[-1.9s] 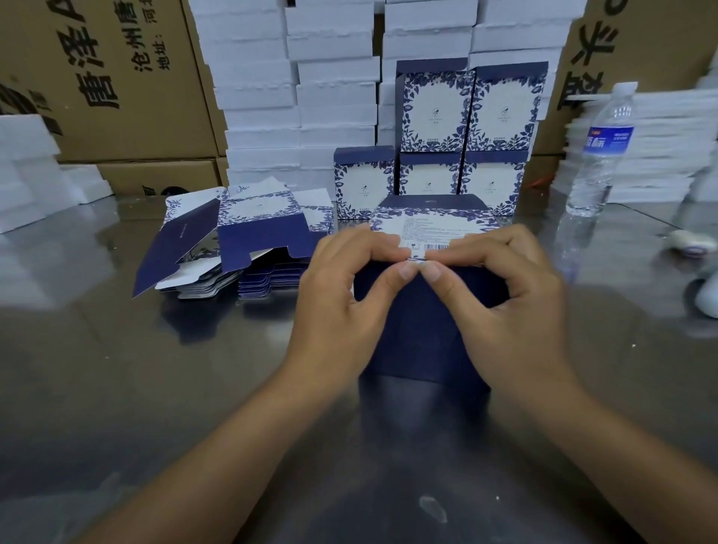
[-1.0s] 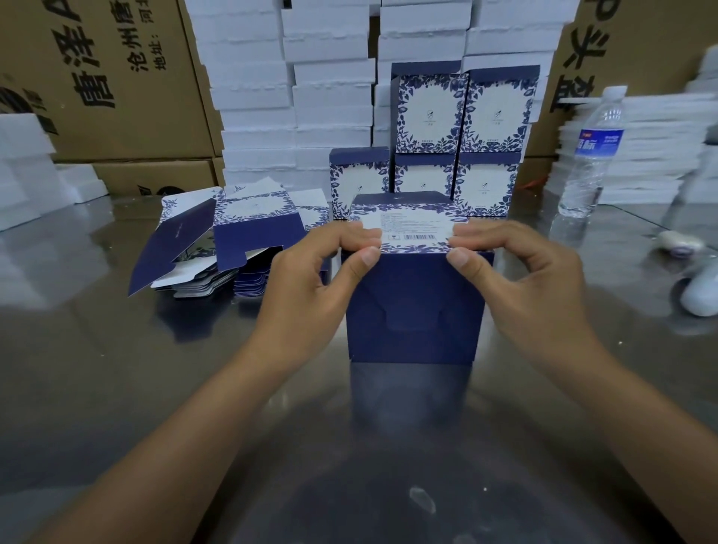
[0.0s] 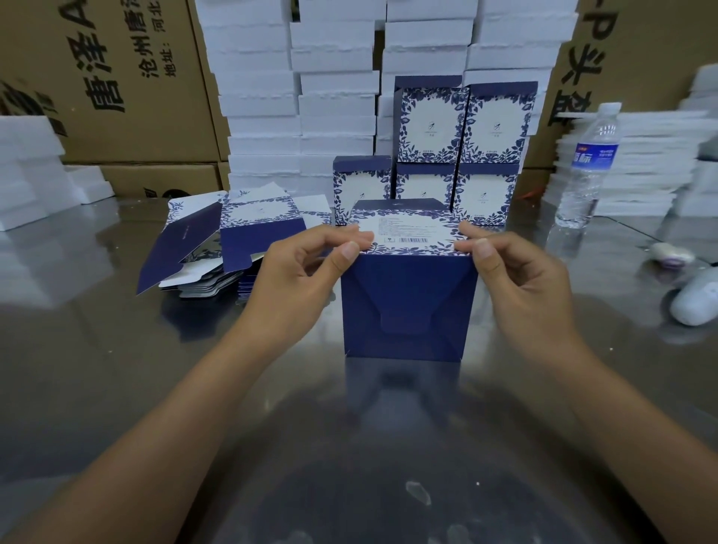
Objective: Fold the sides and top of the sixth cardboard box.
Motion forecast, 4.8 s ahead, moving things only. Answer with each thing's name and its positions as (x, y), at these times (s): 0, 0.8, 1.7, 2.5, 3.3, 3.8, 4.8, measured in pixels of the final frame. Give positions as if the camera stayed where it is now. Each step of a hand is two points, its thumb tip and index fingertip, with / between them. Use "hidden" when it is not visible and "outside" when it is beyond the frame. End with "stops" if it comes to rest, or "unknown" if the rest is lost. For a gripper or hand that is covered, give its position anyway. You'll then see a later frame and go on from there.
navy floral cardboard box: (406, 280) (415, 285) (403, 277) (385, 256) (478, 181) (424, 197) (465, 209)
left hand: (359, 240)/(373, 241) (389, 281)/(365, 216) (368, 268)/(339, 205) (308, 243)/(328, 229) (333, 224)/(300, 184) (431, 328)/(370, 183) (442, 330)/(385, 175)
right hand: (472, 244)/(456, 245) (433, 278)/(464, 231) (475, 242)/(464, 213) (462, 247)/(484, 241) (480, 221)/(505, 215) (432, 278)/(425, 298) (389, 257)/(392, 236)

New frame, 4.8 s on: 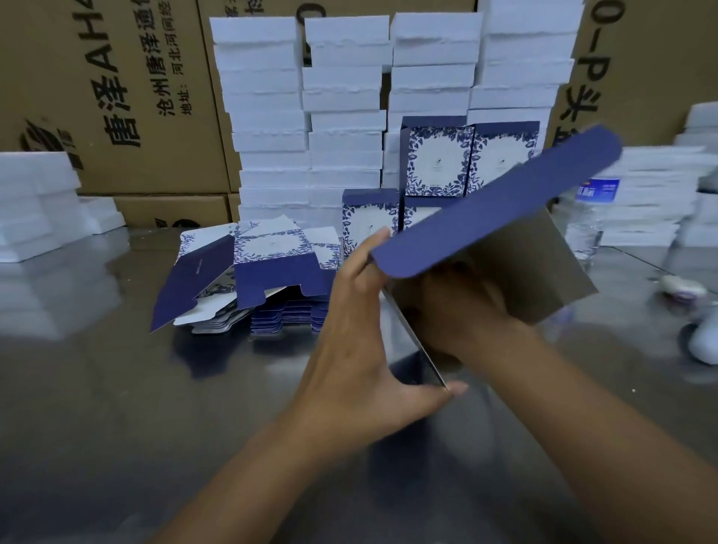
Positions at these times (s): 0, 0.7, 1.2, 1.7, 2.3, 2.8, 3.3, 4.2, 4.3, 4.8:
navy floral cardboard box: (482, 252) (406, 235) (394, 270) (409, 294) (419, 294) (417, 305) (418, 319) (400, 332) (397, 332) (406, 344)
left hand: (467, 379)/(410, 229) (432, 345)/(343, 215) (380, 282)/(330, 224) (378, 288)/(337, 223) (406, 317)/(405, 331) (382, 291)/(385, 313) (349, 280)/(356, 297) (316, 257)/(329, 267) (325, 259)/(333, 260) (330, 270)/(344, 254)
right hand: (404, 295)/(405, 273) (460, 284)/(439, 264) (426, 318)/(450, 254) (430, 299)/(430, 283) (434, 302)/(442, 326) (454, 297)/(462, 331) (485, 290)/(480, 327) (537, 258)/(527, 267) (528, 256)/(513, 292) (453, 299)/(452, 338)

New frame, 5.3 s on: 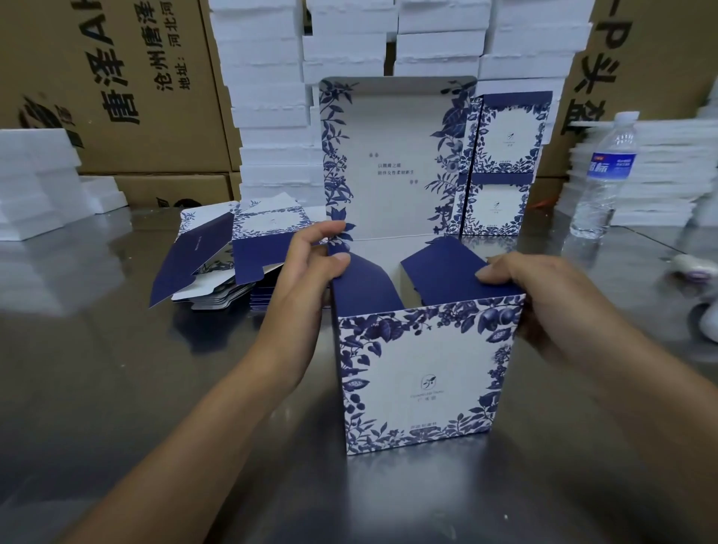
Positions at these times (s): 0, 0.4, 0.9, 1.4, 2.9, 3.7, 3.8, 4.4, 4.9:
navy floral cardboard box: (421, 320) (439, 331) (459, 342) (476, 359) (459, 361) (445, 354) (442, 354) (442, 358) (452, 361)
left hand: (347, 257)/(358, 227) (362, 264)/(374, 229) (372, 273)/(390, 240) (386, 281)/(404, 249) (362, 261)/(394, 258) (412, 250)/(414, 259) (409, 251)/(415, 256) (387, 249)/(380, 273) (365, 240)/(361, 268)
right hand: (465, 276)/(464, 296) (481, 262)/(482, 288) (490, 255)/(486, 277) (505, 250)/(518, 279) (508, 222)/(482, 230) (411, 241)/(420, 250) (411, 242)/(419, 250) (414, 234)/(423, 254) (438, 228)/(453, 258)

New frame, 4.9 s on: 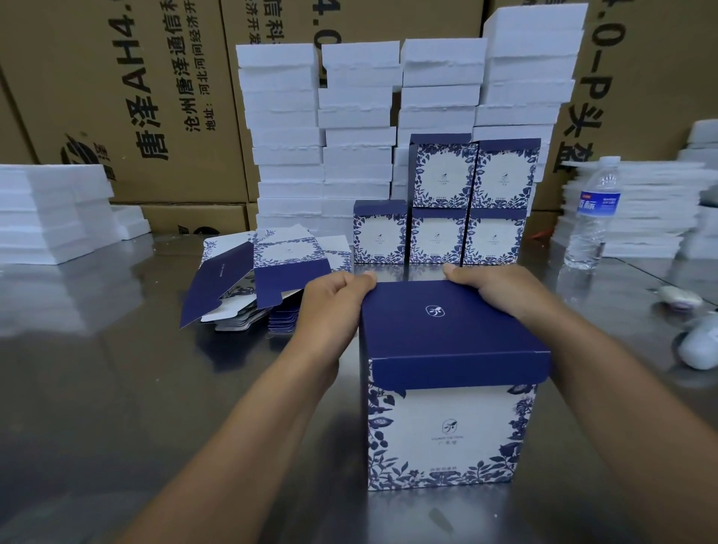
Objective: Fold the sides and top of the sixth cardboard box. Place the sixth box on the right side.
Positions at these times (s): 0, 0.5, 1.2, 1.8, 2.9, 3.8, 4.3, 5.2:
navy floral cardboard box: (449, 379) (446, 378) (448, 384) (421, 325) (420, 321) (411, 314) (468, 309) hidden
left hand: (374, 273)/(371, 297) (371, 272)/(376, 291) (449, 369)/(445, 354) (424, 295)/(413, 294) (382, 289)/(397, 279) (364, 288)/(367, 268) (446, 352)/(437, 291) unknown
right hand: (436, 264)/(449, 289) (460, 265)/(472, 292) (461, 266)/(479, 293) (428, 286)/(426, 290) (463, 289)/(462, 285) (445, 314)/(459, 257) (424, 340)/(516, 258) unknown

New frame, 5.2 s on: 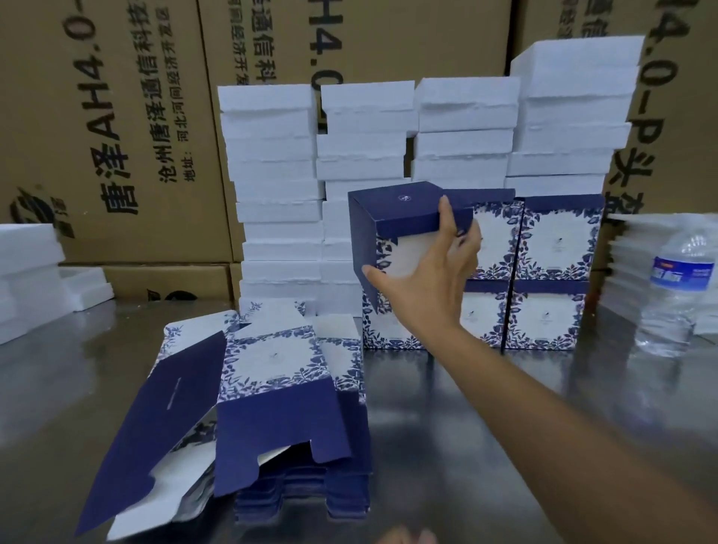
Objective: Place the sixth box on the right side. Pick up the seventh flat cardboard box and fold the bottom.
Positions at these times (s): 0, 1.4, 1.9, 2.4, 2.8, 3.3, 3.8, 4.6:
navy floral cardboard box: (222, 398) hidden hidden (499, 468) (501, 493) (493, 513) outside outside

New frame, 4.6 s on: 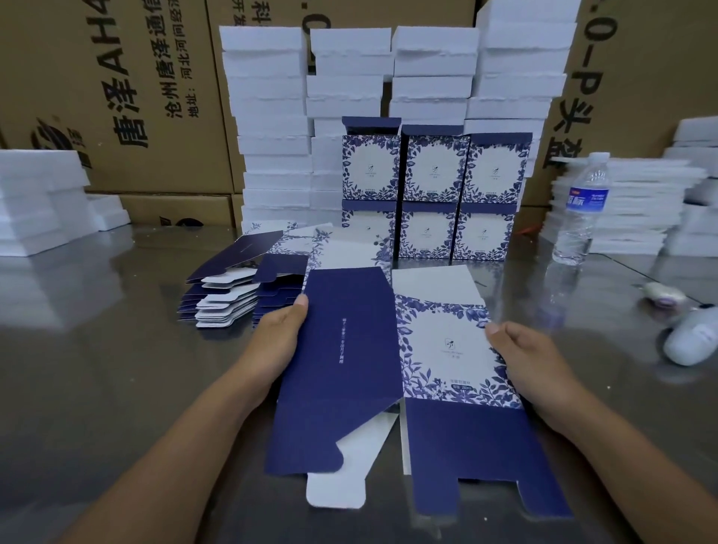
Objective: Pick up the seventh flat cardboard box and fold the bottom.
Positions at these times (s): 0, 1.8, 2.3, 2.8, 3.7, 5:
navy floral cardboard box: (399, 359) (415, 343) (466, 347) (419, 388) (431, 362) (407, 335)
left hand: (307, 295)/(331, 320) (298, 261)/(349, 286) (378, 309)/(387, 324) (358, 330)/(347, 316) (329, 291)/(347, 326) (313, 289)/(326, 315)
right hand: (484, 322)/(486, 350) (473, 321)/(465, 334) unknown

